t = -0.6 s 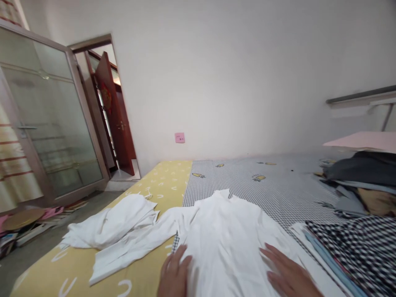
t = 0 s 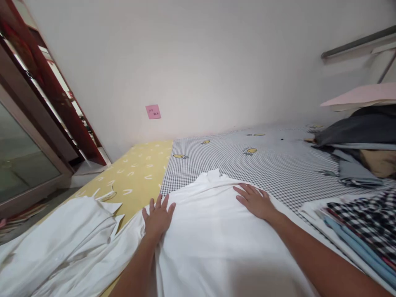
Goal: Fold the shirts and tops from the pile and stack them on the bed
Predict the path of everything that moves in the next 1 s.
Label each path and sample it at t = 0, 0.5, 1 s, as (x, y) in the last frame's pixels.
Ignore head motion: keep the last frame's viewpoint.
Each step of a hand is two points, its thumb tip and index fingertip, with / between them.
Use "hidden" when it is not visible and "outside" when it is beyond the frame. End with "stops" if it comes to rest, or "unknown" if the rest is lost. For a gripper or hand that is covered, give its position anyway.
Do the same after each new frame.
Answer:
white long-sleeved shirt: (220, 239) (220, 234) (208, 241)
left hand: (170, 204)/(165, 197) (173, 191)/(173, 188) (161, 187)/(166, 180)
right hand: (238, 197)/(235, 190) (240, 183)/(241, 178) (226, 182)/(225, 170)

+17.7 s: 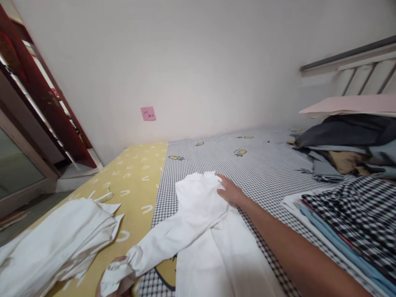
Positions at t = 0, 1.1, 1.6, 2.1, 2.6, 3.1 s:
white long-sleeved shirt: (210, 235) (212, 240) (219, 232) (214, 234) (217, 242) (217, 247)
left hand: (123, 265)/(121, 260) (186, 203)/(183, 194) (210, 228)/(207, 214) (213, 227)/(208, 217) (213, 226)/(209, 215) (210, 225)/(205, 215)
right hand: (220, 188)/(218, 175) (205, 217)/(204, 205) (235, 193)/(228, 183) (222, 209)/(217, 209) (215, 203)/(213, 198) (202, 204)/(198, 199)

